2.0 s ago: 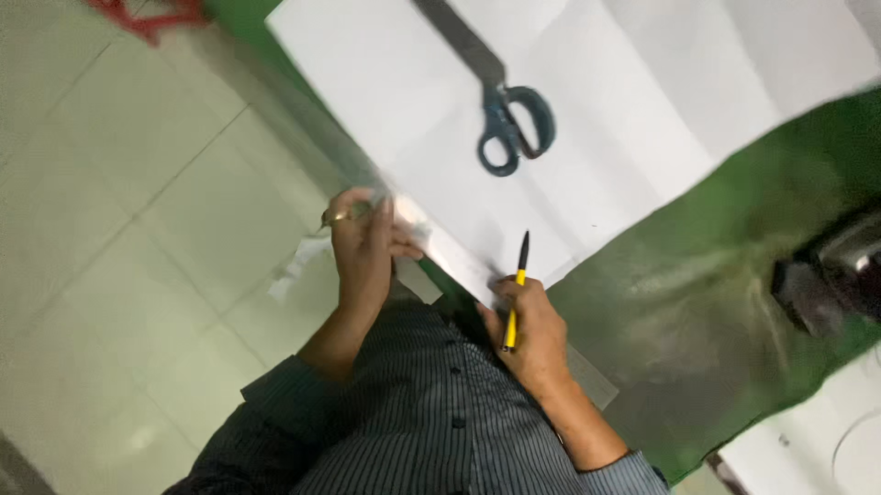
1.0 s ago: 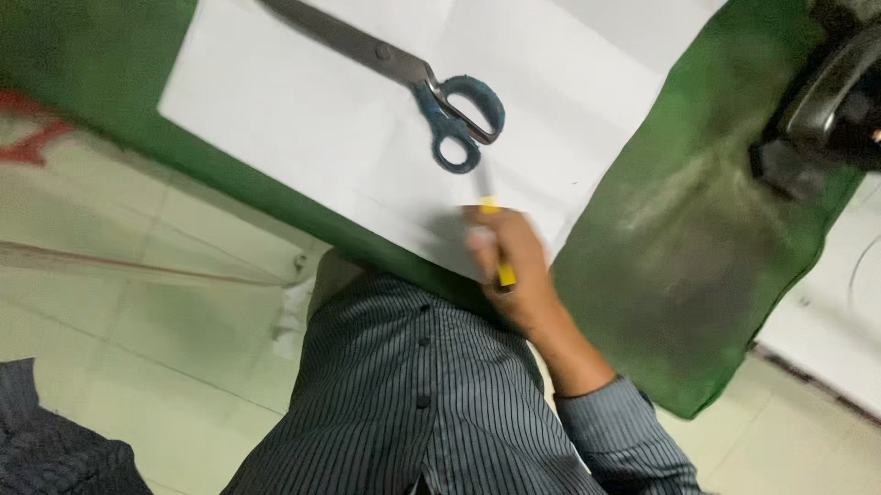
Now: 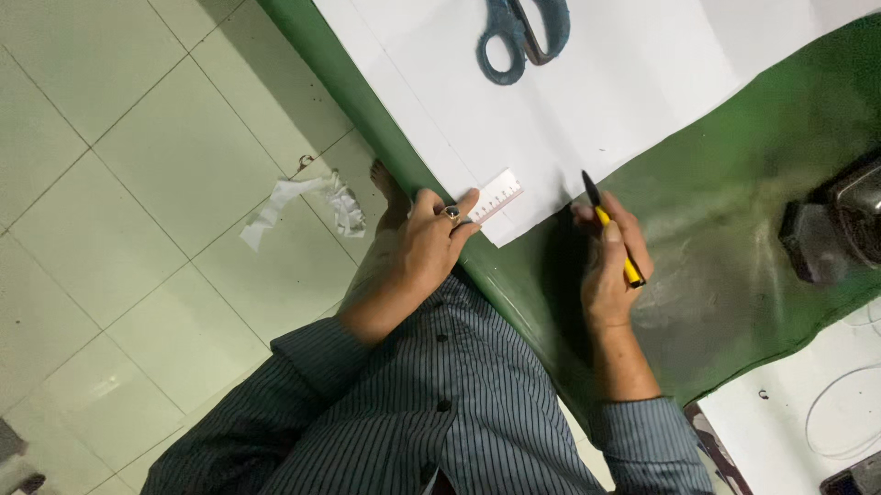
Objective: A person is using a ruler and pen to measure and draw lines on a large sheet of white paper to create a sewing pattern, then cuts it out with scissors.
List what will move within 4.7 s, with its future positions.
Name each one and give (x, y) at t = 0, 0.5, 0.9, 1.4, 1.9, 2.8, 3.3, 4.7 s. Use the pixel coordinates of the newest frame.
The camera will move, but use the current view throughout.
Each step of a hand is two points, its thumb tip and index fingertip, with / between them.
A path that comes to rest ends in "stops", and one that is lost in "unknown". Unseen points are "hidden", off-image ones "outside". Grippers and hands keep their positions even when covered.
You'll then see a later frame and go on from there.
long clear plastic ruler: (358, 286) (359, 285) (360, 285) (349, 278) (311, 246) (297, 231) (257, 178) (220, 162)
yellow and black pen: (611, 230) (589, 237) (568, 232) (585, 231) (547, 185) (522, 163) (520, 132) (481, 101)
left hand: (476, 236)/(474, 200) (476, 233)/(472, 196) (477, 231)/(472, 194) (462, 217)/(459, 183) (429, 176)/(425, 140) (423, 164)/(421, 128) (386, 111)/(380, 87) (366, 75)/(351, 68)
right hand: (607, 232)/(603, 205) (560, 219)/(565, 206) (542, 216)/(540, 204) (551, 205)/(552, 199) (514, 166)/(516, 157) (494, 145)/(494, 138) (485, 113)/(486, 106) (450, 78)/(449, 75)

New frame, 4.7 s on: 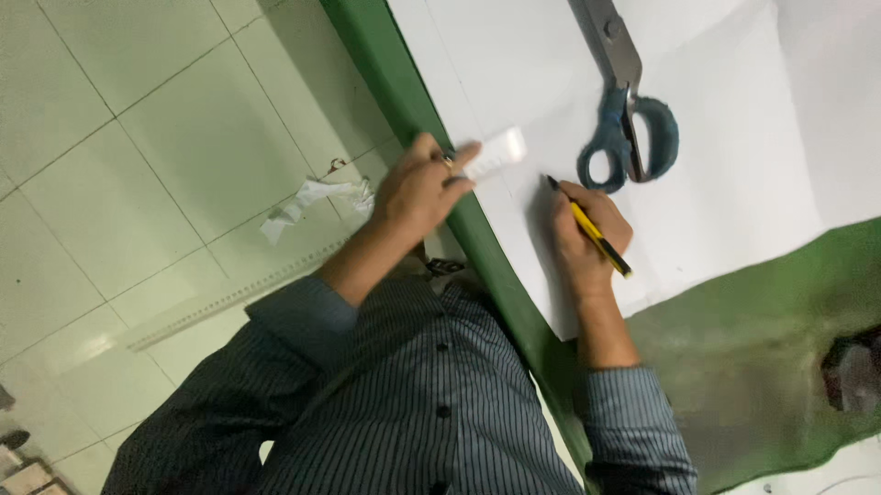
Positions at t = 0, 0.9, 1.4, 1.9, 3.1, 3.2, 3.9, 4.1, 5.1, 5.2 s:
long clear plastic ruler: (319, 242) (274, 206) (283, 190) (263, 114) (240, 78) (229, 51) (209, 48) (195, 47) outside outside
yellow and black pen: (589, 227) (543, 148) (542, 146) (561, 136) (527, 59) (529, 60) (512, 27) outside outside outside
left hand: (476, 177)/(457, 160) (448, 132)/(444, 109) (449, 132)/(451, 103) (413, 58)/(413, 15) (396, 18)/outside outside outside outside outside outside
right hand: (562, 197)/(560, 193) (520, 120)/(520, 114) (518, 120)/(521, 114) (534, 111)/(533, 108) (499, 27)/(498, 31) (498, 31)/(498, 33) outside outside outside outside

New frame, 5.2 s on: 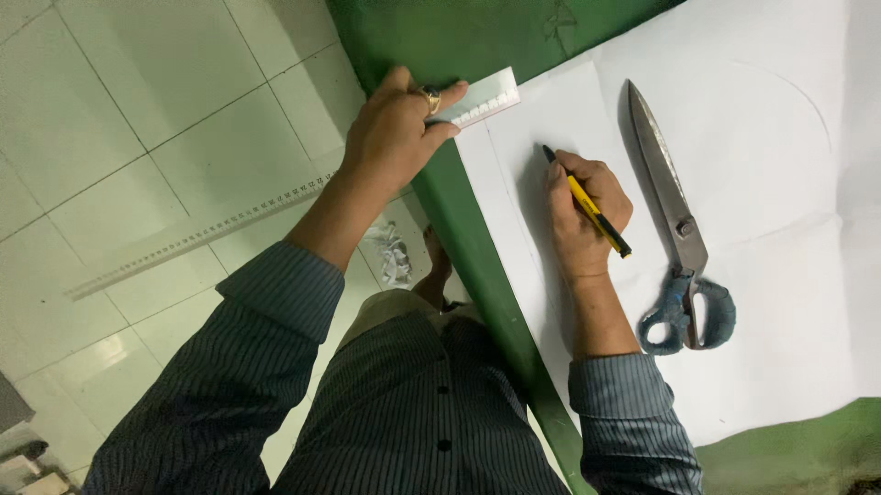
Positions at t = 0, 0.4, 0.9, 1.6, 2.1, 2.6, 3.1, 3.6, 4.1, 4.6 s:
long clear plastic ruler: (289, 186) (276, 193) (275, 189) (274, 213) (423, 210) (504, 204) (525, 201) (530, 206) (528, 209) (534, 217)
yellow and black pen: (586, 201) (581, 189) (550, 157) (613, 236) (565, 390) (586, 367) (694, 256) (599, 130) (589, 98) (607, 158)
left hand: (454, 134)/(458, 92) (452, 133)/(461, 89) (454, 133)/(462, 90) (438, 118)/(449, 35) (335, 54)/(320, 63) outside (522, 161)/(500, 141) (517, 162)/(501, 141) (516, 159)/(500, 145) (526, 177)/(509, 155)
right hand: (562, 175)/(555, 168) (554, 158)/(554, 148) (527, 135)/(528, 121) (599, 203)/(622, 161) (498, 400)/(541, 375) (559, 364)/(578, 368) (689, 237)/(641, 205) (579, 128)/(561, 127) (575, 105)/(545, 104) (576, 162)/(566, 165)

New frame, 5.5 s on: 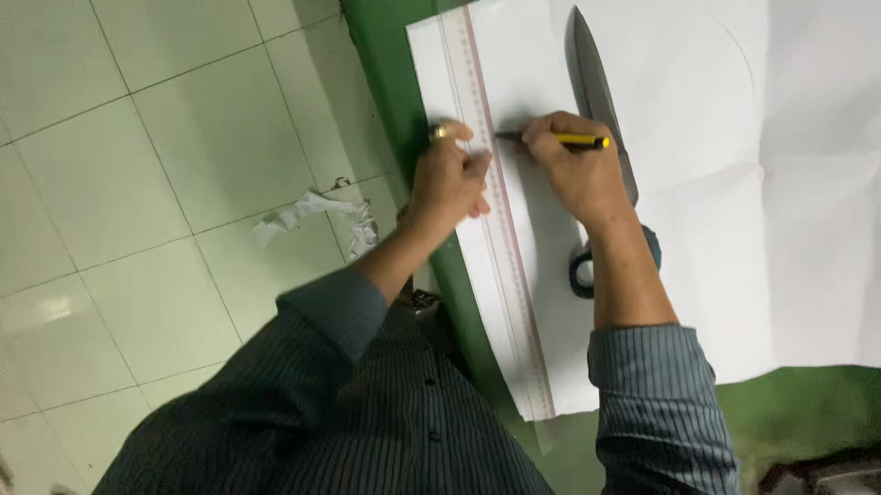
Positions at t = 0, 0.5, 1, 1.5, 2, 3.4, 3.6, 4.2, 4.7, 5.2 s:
long clear plastic ruler: (476, 124) (478, 136) (479, 151) (484, 169) (501, 218) (516, 287) (517, 287) (476, 351) (674, 203) (683, 189)
yellow and black pen: (553, 139) (555, 160) (570, 218) (573, 275) (585, 271) (610, 388) (622, 426) outside (723, 356) (716, 290)
left hand: (484, 162)/(472, 146) (499, 210)/(485, 203) (518, 264)/(501, 254) (514, 281)/(501, 263) (537, 345)/(521, 325) (551, 386)/(533, 368) (553, 387)/(534, 367) (495, 418)/(477, 391) (476, 318)/(473, 306) (495, 314)/(502, 276)
right hand: (533, 135)/(526, 145) (534, 158)/(523, 171) (551, 224)/(548, 243) (556, 282)/(552, 282) (562, 284)/(557, 278) (598, 401)/(591, 398) (610, 443)/(603, 437) outside (665, 363)/(702, 361) (708, 309)/(712, 266)

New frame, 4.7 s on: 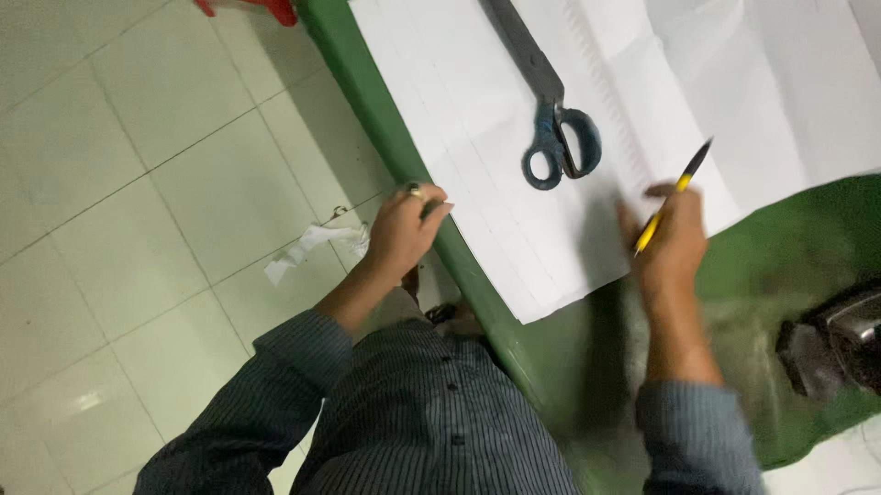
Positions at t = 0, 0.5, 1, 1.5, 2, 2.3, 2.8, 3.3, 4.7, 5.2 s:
long clear plastic ruler: (613, 110) (611, 86) (659, 120) stops
yellow and black pen: (674, 197) (661, 158) (669, 171) stops
large scissors with blue handles: (544, 80) (544, 80) (561, 108) (583, 161) (607, 464) (584, 414) (576, 410) (580, 409) (551, 363) (538, 345)
left hand: (448, 210)/(445, 204) (471, 220)/(468, 183) (481, 227)/(471, 178) (482, 238)/(479, 155) (488, 249)/(478, 155) (486, 246)/(480, 152) (483, 249)/(478, 155) (488, 251)/(476, 156) (464, 199)/(474, 165) (449, 172)/(461, 174)
right hand: (624, 214)/(651, 197) (654, 168)/(645, 129) (555, 154)/(554, 126) (541, 183)/(583, 183) outside (615, 489)/(619, 487) (612, 492)/(598, 463) (610, 480)/(596, 453) (578, 438)/(573, 423) (566, 425)/(573, 414)

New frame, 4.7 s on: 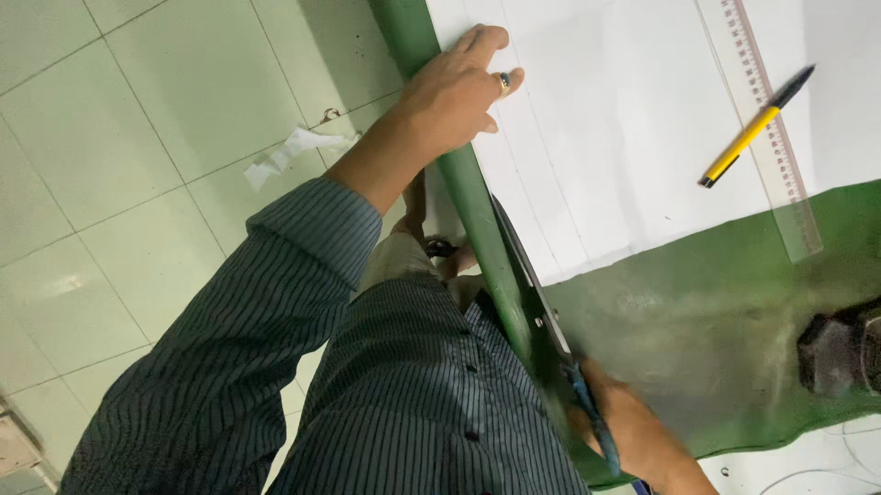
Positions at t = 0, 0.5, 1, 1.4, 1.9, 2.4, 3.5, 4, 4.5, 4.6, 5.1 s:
large scissors with blue handles: (553, 327) (542, 307) (532, 288) (519, 267) (507, 241) (498, 214) (481, 166) (472, 132) (464, 112) (466, 116) (435, 229)
left hand: (489, 130)/(509, 85) (478, 90)/(492, 96) (501, 76)/(496, 57) (499, 35)/(479, 30) outside outside outside outside outside outside outside
right hand: (573, 415)/(570, 398) (565, 403)/(574, 393) (560, 383)/(560, 378) (548, 371)/(551, 356) (530, 338)/(531, 327) (519, 318)/(517, 304) (494, 263)/(493, 247) (492, 232)/(497, 224) (485, 216)/(482, 199) (482, 212)/(483, 206) (488, 296)/(470, 261)

